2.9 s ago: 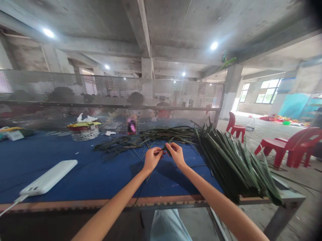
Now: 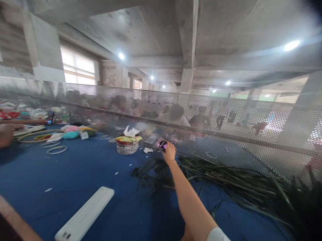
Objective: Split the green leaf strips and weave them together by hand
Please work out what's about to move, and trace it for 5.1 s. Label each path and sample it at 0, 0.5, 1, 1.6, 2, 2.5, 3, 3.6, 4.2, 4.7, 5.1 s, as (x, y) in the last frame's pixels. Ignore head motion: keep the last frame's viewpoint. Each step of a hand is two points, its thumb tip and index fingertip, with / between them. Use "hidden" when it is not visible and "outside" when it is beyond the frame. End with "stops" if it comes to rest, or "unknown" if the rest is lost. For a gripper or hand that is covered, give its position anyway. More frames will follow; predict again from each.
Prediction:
smartphone with patterned case: (163, 145) (167, 152) (162, 156) (172, 158) stops
split green leaf strip: hidden hidden hidden (220, 212) (237, 220) (239, 227) (238, 228) (242, 234) stops
right hand: (166, 151)/(168, 142) (168, 150)/(166, 147) (167, 157)/(167, 155) (229, 190)/(233, 205) (237, 219)/(241, 231) (242, 229)/(243, 240) (247, 231)/(244, 240) (249, 240)/outside outside stops

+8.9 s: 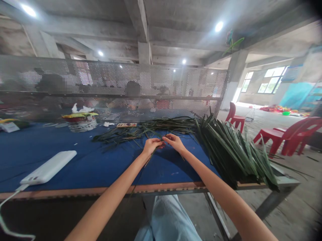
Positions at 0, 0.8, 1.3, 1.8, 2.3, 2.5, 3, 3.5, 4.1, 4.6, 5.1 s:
left hand: (165, 142)/(163, 142) (163, 139)/(159, 138) (160, 137)/(159, 136) (162, 139)/(161, 137) (161, 141)/(164, 137) (162, 140)/(164, 137) (163, 140)/(162, 136) (164, 140)/(164, 138) (163, 139)/(162, 138) stops
right hand: (163, 138)/(164, 140) (172, 135)/(169, 136) (171, 132)/(166, 146) (165, 137)/(166, 137) (166, 136)/(165, 139) (166, 136)/(166, 139) (165, 136)/(166, 140) (167, 135)/(167, 137) (165, 138)/(165, 140) stops

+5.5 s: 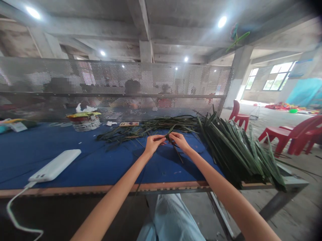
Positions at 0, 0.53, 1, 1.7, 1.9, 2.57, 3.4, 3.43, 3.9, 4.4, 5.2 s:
left hand: (167, 138)/(166, 137) (163, 135)/(161, 135) (166, 138)/(164, 138) (166, 137)/(164, 138) (163, 135)/(162, 136) (161, 135)/(161, 134) (165, 138)/(164, 137) (165, 137)/(164, 137) (167, 139)/(166, 139) (164, 136)/(162, 137) (166, 138)/(166, 139)
right hand: (169, 134)/(168, 138) (166, 138)/(166, 140) (167, 136)/(167, 137) (178, 126)/(178, 130) (196, 118)/(188, 126) (178, 150)/(171, 157) (164, 140)/(166, 144) (165, 140)/(167, 144) (172, 130)/(173, 134) (173, 133)/(173, 130) (172, 132)/(177, 136)

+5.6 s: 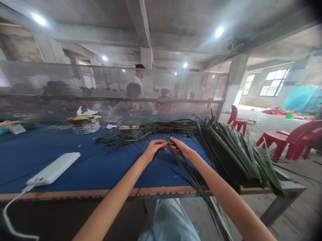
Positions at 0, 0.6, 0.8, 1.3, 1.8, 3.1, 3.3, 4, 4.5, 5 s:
right hand: (169, 138)/(173, 145) (168, 139)/(170, 144) (167, 138)/(169, 143) (169, 137)/(169, 141) (165, 144)/(163, 146) (164, 144)/(167, 150) stops

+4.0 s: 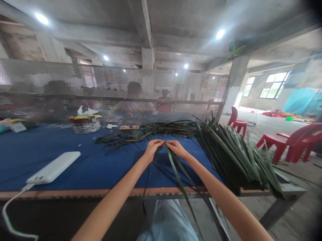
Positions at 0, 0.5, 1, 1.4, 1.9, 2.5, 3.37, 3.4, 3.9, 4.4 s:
right hand: (165, 144)/(167, 149) (166, 144)/(169, 149) (165, 144)/(168, 150) (168, 145)/(164, 142) (167, 142)/(166, 143) (166, 143)/(166, 144) (167, 143)/(166, 144) (167, 142)/(165, 143) (163, 145)/(167, 150) (166, 143)/(165, 144)

